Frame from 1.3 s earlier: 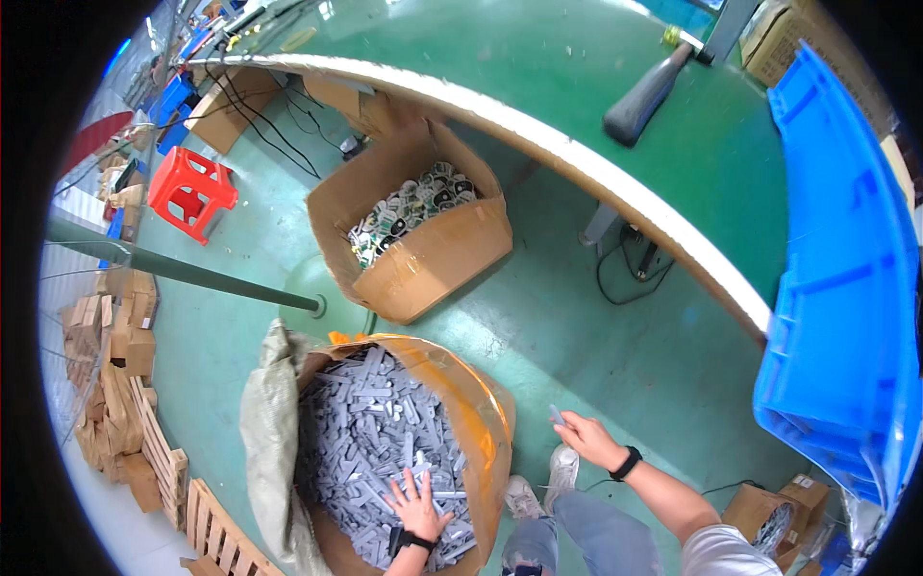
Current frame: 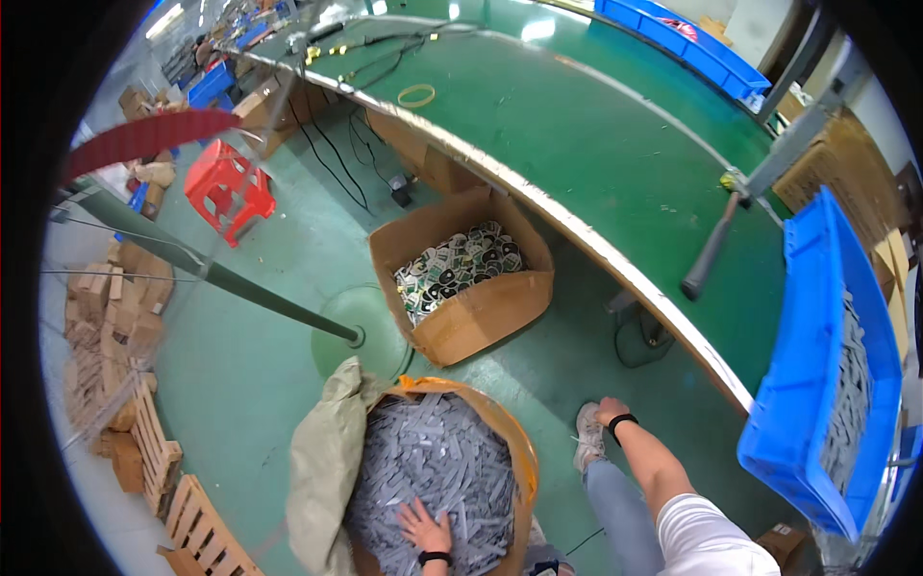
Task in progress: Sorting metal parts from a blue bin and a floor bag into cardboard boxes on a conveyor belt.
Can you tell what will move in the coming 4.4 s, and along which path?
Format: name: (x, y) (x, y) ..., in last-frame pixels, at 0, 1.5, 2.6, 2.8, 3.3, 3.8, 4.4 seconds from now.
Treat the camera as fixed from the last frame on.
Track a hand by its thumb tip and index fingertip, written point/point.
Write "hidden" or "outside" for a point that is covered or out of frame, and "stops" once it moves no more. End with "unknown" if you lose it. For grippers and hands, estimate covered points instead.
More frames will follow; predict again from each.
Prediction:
left hand: (449, 518)/(417, 503) (447, 504)/(411, 491) (475, 538)/(452, 520) (480, 564)/(460, 548) (448, 562)/(423, 551) (401, 542)/(382, 550) (424, 537)/(399, 539)
right hand: (598, 414)/(604, 410) (621, 335)/(625, 338) (705, 564)/(709, 557) (872, 488)/(882, 471) (507, 572)/(504, 546) (487, 472)/(525, 466) (497, 497)/(522, 483)

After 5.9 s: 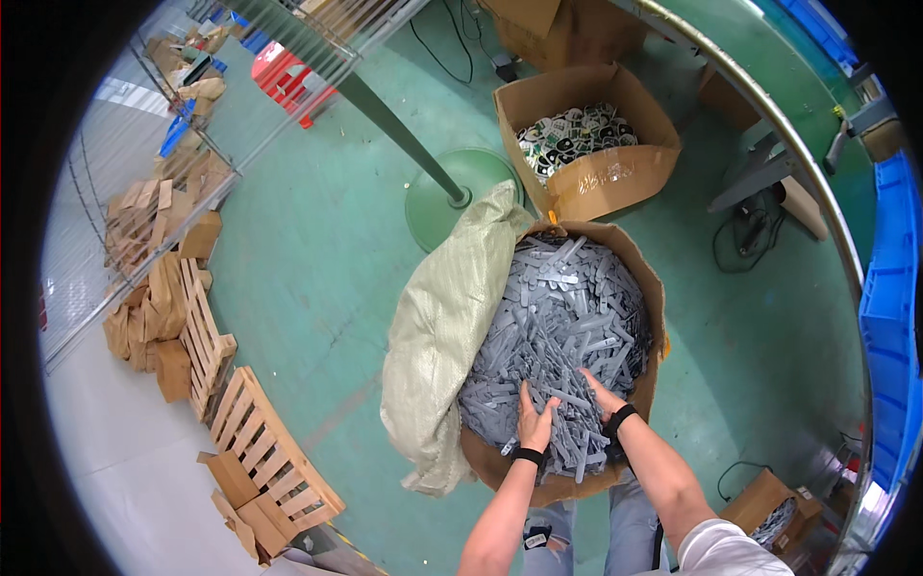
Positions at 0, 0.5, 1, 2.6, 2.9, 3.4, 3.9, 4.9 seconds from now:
bunch of grey metal strips: (573, 415) (569, 403) (569, 395) (833, 415) hidden (911, 357) hidden hidden
left hand: (555, 399)/(523, 383) (561, 383)/(523, 354) (549, 372)/(517, 337) (850, 367)/(792, 300) unknown
right hand: (579, 368)/(564, 381) (594, 342)/(560, 360) (629, 338)/(569, 358) unknown

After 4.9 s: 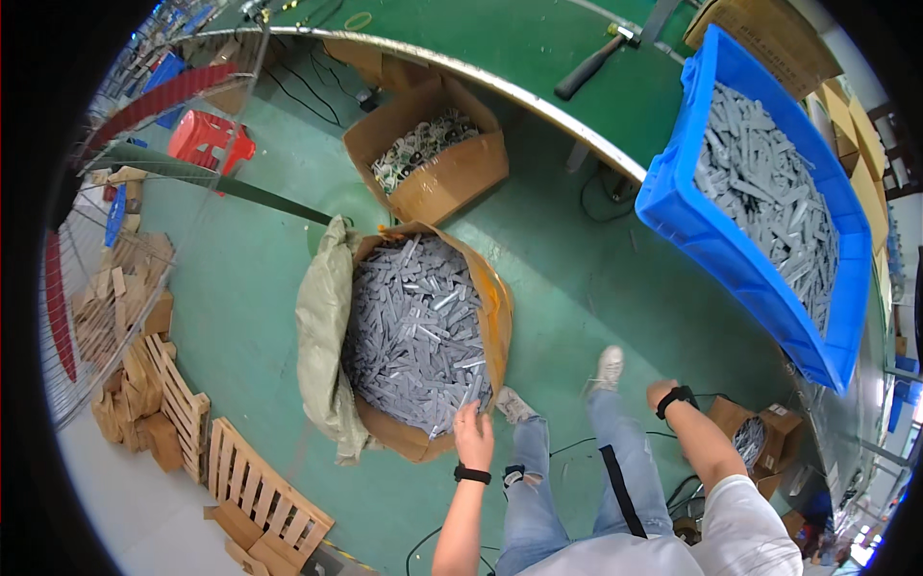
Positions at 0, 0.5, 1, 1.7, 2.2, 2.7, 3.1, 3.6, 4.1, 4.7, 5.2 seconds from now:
small grey metal strip: hidden (624, 242) (624, 242) (624, 242) (624, 242) (622, 240) (617, 260) (619, 347) (606, 460) hidden hidden
small grey metal strip: hidden hidden hidden hidden hidden hidden hidden hidden (569, 472) (562, 474) (589, 487)
left hand: (487, 419)/(477, 405) (577, 435)/(570, 426) (596, 435)/(590, 423) (606, 400)/(600, 386) (595, 400)/(586, 384) (595, 403)/(585, 387) (597, 416)/(590, 407) (590, 465)/(587, 460) (563, 506)/(558, 506) (553, 527)/(550, 523) (548, 506)/(544, 499)
right hand: (654, 403)/(657, 402) (594, 399)/(597, 400) (582, 379)/(586, 382) (595, 299)/(600, 300) (634, 245)/(637, 243) (634, 244)/(640, 242) (629, 265)/(635, 264) (627, 356)/(631, 361) (598, 469)/(599, 473) (557, 480)/(563, 483) (580, 494)/(584, 493)

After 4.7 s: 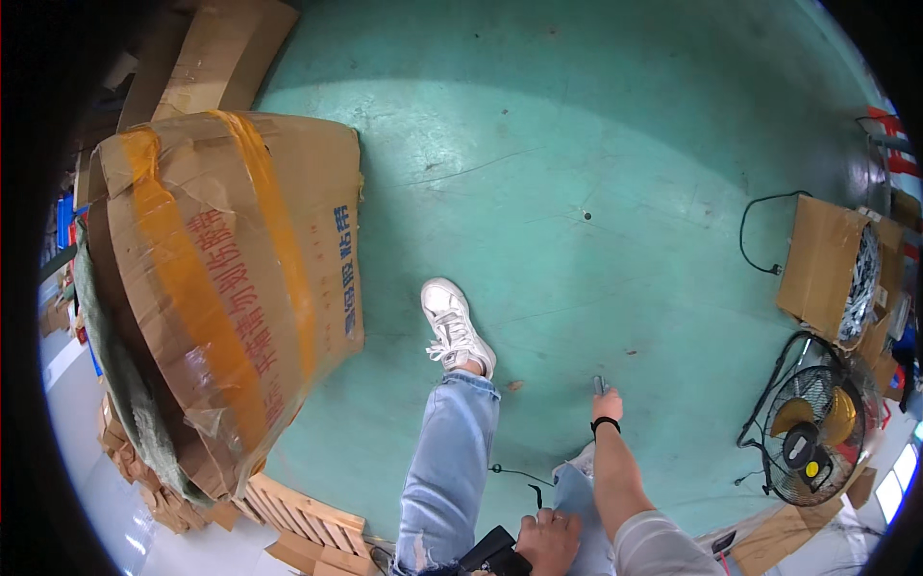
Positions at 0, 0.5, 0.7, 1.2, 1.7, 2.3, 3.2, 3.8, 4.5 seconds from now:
small grey metal strip: (600, 386) (646, 408) (695, 480) hidden hidden hidden hidden hidden hidden
left hand: (572, 540)/(567, 530) (569, 482)/(559, 468) (580, 485)/(573, 459) unknown
right hand: (597, 395)/(608, 396) (635, 420)/(641, 415) (686, 478)/(692, 474) unknown

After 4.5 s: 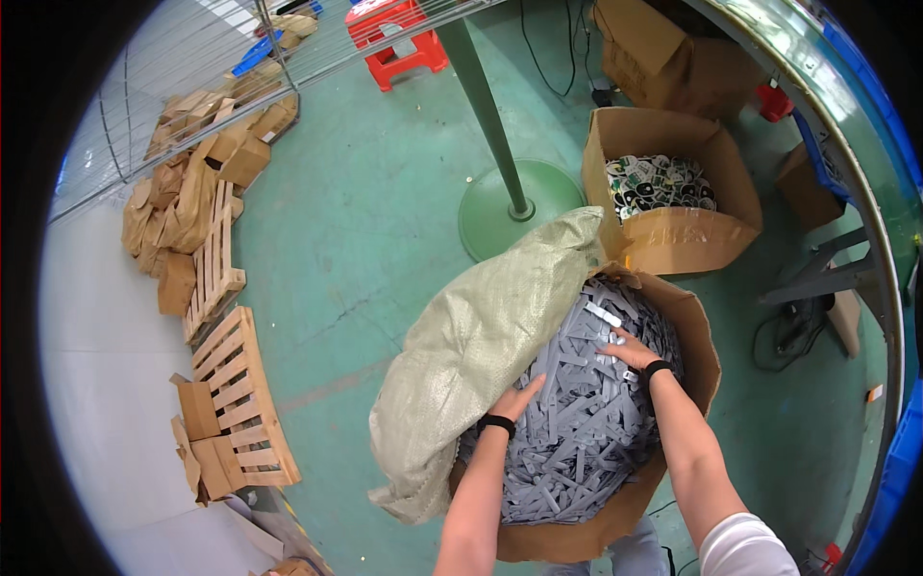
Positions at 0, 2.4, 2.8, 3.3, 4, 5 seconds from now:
bunch of grey metal strips: hidden (594, 406) (586, 403) (593, 412) (612, 418) (647, 520)
left hand: (546, 379)/(506, 366) (601, 426)/(569, 383) (591, 421)/(557, 381) (610, 435)/(577, 395) (628, 454)/(597, 412) (637, 553)/(641, 485)

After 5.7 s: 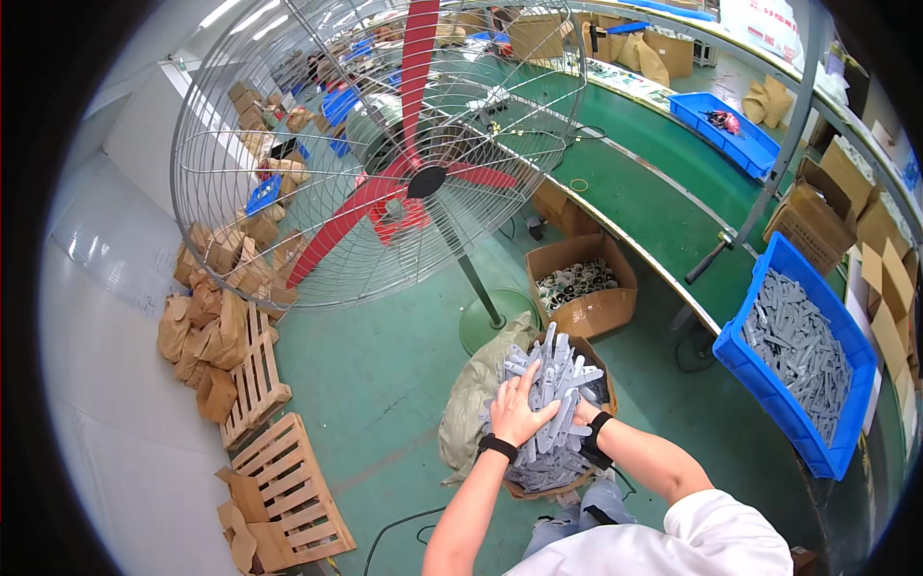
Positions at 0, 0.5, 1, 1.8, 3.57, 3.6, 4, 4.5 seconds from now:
bunch of grey metal strips: (554, 392) (601, 370) (810, 316) hidden hidden hidden hidden hidden
small grey metal strip: hidden hidden hidden hidden (639, 391) (642, 384) (693, 308) (743, 382)
left hand: (558, 406)/(535, 364) (608, 378)/(590, 330) (825, 327)/(821, 279) (713, 359)/(713, 346) (549, 454)/(540, 430) (548, 452)/(540, 429) (538, 443)/(535, 427) (532, 455)/(512, 436)

